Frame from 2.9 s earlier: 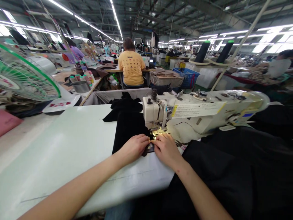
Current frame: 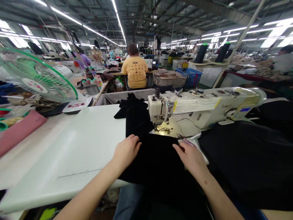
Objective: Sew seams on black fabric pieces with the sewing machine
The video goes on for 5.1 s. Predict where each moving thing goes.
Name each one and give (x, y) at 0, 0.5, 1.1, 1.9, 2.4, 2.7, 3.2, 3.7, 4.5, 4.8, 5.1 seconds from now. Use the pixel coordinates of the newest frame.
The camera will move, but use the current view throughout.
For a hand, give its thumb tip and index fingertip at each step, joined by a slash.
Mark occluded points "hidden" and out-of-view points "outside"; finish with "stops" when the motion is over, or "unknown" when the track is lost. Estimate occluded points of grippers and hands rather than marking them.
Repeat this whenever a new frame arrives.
black fabric piece: (155, 160) (154, 159) (157, 162) (150, 160) (151, 160) (150, 159) (143, 164) (144, 157) (140, 140) (141, 135) (140, 124)
left hand: (138, 143)/(137, 147) (140, 143)/(141, 138) (133, 137)/(132, 140) (129, 136)/(123, 138) (131, 136)/(122, 137) (130, 133)/(121, 136) (153, 134)/(153, 136) (153, 128)/(152, 126) (158, 153)/(159, 150) (154, 153)/(160, 150) (152, 136)/(157, 137)
right hand: (174, 145)/(181, 154) (172, 143)/(173, 145) (183, 144)/(181, 141) (179, 145)/(180, 143) (179, 143)/(180, 144) (179, 143)/(181, 145) (172, 178)/(165, 176) (171, 168)/(164, 168) (169, 165)/(162, 165) (164, 150)/(158, 149) (160, 136)/(156, 136)

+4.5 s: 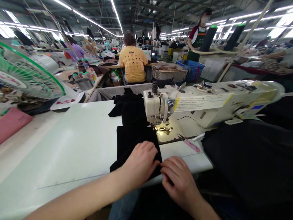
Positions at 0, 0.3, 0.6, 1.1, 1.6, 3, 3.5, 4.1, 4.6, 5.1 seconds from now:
black fabric piece: (135, 144) (136, 137) (135, 125) (131, 125) (129, 90) hidden hidden hidden hidden hidden
black fabric piece: hidden hidden hidden hidden hidden (252, 204) (141, 170) (136, 182) (143, 173) (130, 180)
pile of black fabric pieces: (124, 100) (124, 100) (124, 100) (124, 100) (133, 84) (125, 95) stops
left hand: (156, 158)/(157, 155) (151, 158)/(158, 154) (149, 138)/(155, 138) (135, 138)/(143, 127) (134, 107)/(136, 102) (175, 179)/(178, 180) unknown
right hand: (168, 173)/(160, 174) (162, 155)/(155, 154) (158, 138)/(154, 138) (175, 155)/(171, 147) (214, 150)/(213, 144) unknown

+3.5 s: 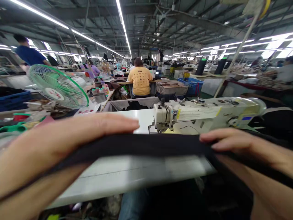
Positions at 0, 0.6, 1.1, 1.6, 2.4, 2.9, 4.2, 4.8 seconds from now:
black fabric piece: (160, 145) (149, 174) (153, 169) (145, 169) (149, 171) (151, 169) (140, 160) (147, 171)
right hand: (217, 156)/(210, 148) (169, 161)/(173, 166) (173, 163)/(175, 168) (165, 155)/(169, 163) (179, 160)/(179, 157) (181, 158)/(182, 155) (170, 162)/(173, 158) (177, 182)/(170, 183)

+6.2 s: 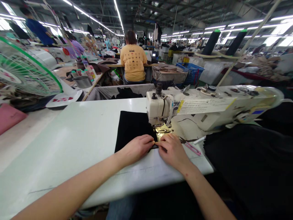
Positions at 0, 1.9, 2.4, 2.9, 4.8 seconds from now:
black fabric piece: (135, 131) (126, 110) stops
black fabric piece: hidden (242, 192) (203, 171) (146, 178) (146, 179)
left hand: (153, 147)/(155, 146) (182, 158)/(175, 159) unknown
right hand: (161, 145)/(155, 145) (235, 204)/(229, 185) unknown

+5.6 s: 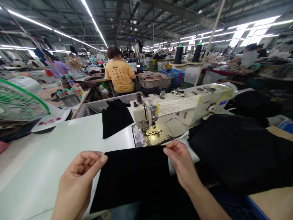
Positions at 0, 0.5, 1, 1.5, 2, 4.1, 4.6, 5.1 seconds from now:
black fabric piece: (135, 177) (126, 185) (129, 172) (130, 169) (127, 150) (124, 116) stops
black fabric piece: hidden hidden hidden hidden hidden (212, 158) (161, 169) (142, 173)
left hand: (106, 156)/(96, 159) (137, 143)/(137, 142) (141, 137)/(139, 135) (142, 135)/(141, 132) (146, 169)/(151, 163) (160, 146)/(153, 135) unknown
right hand: (164, 148)/(167, 148) (158, 189)/(155, 194) (162, 178)/(155, 181) (163, 176)/(154, 178) (156, 161)/(149, 161) unknown

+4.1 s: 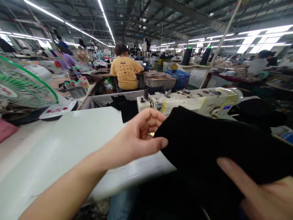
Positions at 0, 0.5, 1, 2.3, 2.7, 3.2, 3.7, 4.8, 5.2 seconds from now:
black fabric piece: (215, 150) (163, 161) (143, 165) (147, 162) (140, 163) (139, 164) (126, 173) (132, 160) (130, 145)

